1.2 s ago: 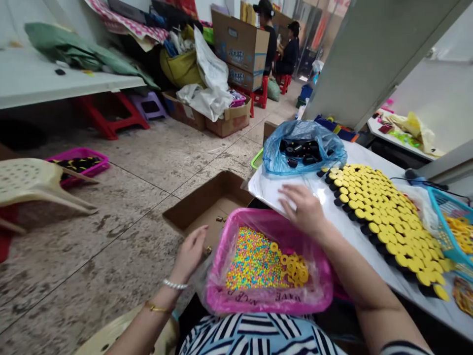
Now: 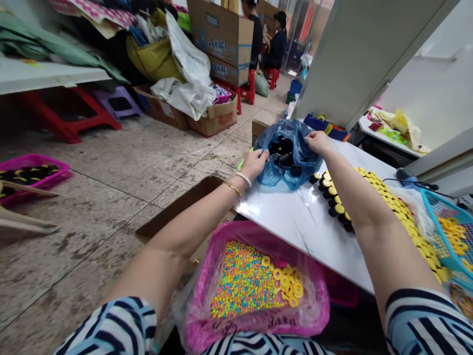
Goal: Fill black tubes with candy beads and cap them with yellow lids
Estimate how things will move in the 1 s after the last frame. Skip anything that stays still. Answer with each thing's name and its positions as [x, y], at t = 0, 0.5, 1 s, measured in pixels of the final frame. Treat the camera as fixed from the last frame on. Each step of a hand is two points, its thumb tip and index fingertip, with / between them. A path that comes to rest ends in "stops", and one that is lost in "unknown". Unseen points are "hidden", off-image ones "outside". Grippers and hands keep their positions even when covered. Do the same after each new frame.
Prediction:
blue plastic bag of black tubes: [285, 156] [279, 167] [280, 172]
left hand: [267, 150]/[265, 162] [251, 176]/[247, 190] [266, 185]/[253, 194]
right hand: [308, 137]/[307, 139] [310, 143]/[309, 144] [317, 161]/[315, 164]

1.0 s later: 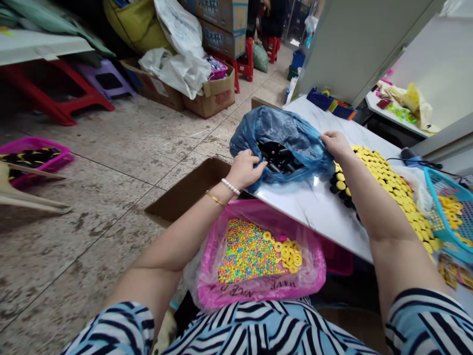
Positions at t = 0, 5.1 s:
blue plastic bag of black tubes: [281, 148] [258, 163]
bunch of yellow-capped black tubes: [388, 192] [374, 187]
left hand: [267, 162]/[254, 171] [351, 130]/[352, 137]
right hand: [320, 138]/[318, 142] [348, 138]/[349, 136]

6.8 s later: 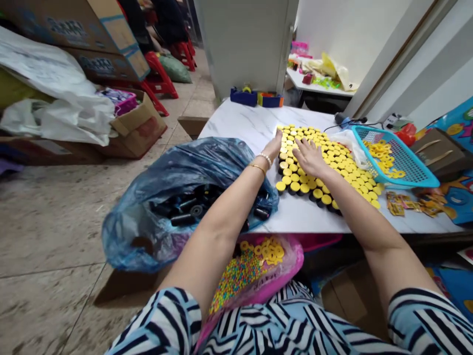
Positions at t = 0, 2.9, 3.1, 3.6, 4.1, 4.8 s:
bunch of yellow-capped black tubes: [324, 170] [310, 165] [318, 168] [316, 171] stops
left hand: [278, 126]/[285, 136] [275, 135]/[275, 152] [279, 140]/[277, 152] [280, 144]/[277, 150] stops

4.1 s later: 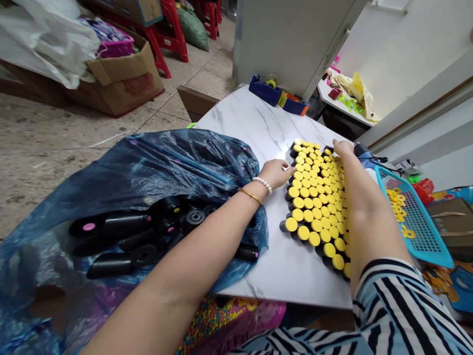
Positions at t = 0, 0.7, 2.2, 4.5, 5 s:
black tube with pink center: hidden hidden hidden [102, 350] outside
left hand: [298, 168]/[289, 168] [296, 169]/[290, 170] [287, 107]/[304, 129] unknown
right hand: [332, 142]/[334, 147] [321, 146]/[328, 142] [234, 267]/[233, 253] unknown

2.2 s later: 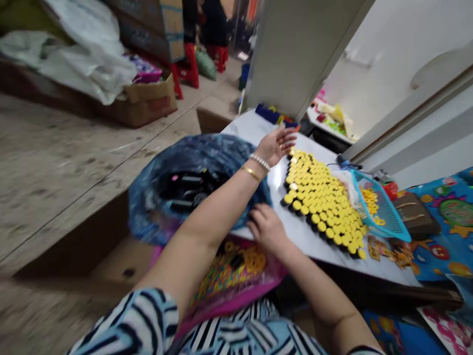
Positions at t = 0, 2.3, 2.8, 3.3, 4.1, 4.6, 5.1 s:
black tube with pink center: hidden [107, 335] [98, 328] [76, 312] [237, 303] [230, 320] [224, 305]

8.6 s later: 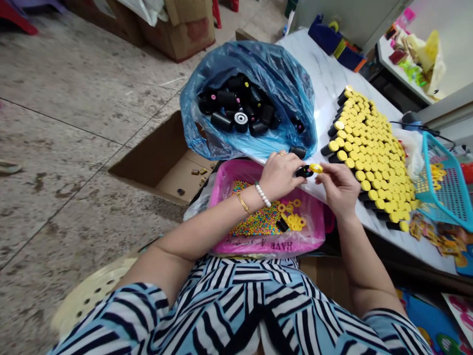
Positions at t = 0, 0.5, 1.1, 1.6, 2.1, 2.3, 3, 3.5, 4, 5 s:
black tube with pink center: [304, 172] [304, 173] [303, 174] [308, 173] [305, 175] [305, 175] [311, 176] [309, 175] [306, 174] [308, 182]
yellow plastic lid: [316, 169] [311, 169] [310, 172] [313, 172] [314, 174] [313, 174] [317, 175] [313, 174] [310, 173] [315, 180]
left hand: [305, 179]/[305, 168] [305, 179]/[305, 170] [302, 178]/[303, 174] [313, 170]/[315, 179] [307, 179]/[312, 175] [307, 180]/[311, 175] [316, 172]/[319, 180] [315, 165]/[314, 177] [311, 175]/[317, 179] [311, 186]/[307, 177]
right hand: [322, 175]/[322, 168] [311, 175]/[315, 168] [308, 176]/[308, 166] [308, 177]/[309, 171] [313, 175]/[312, 165] [312, 176]/[310, 167] [311, 177]/[310, 169] [323, 185]/[321, 178] [311, 170]/[311, 169] [314, 153]/[312, 147]

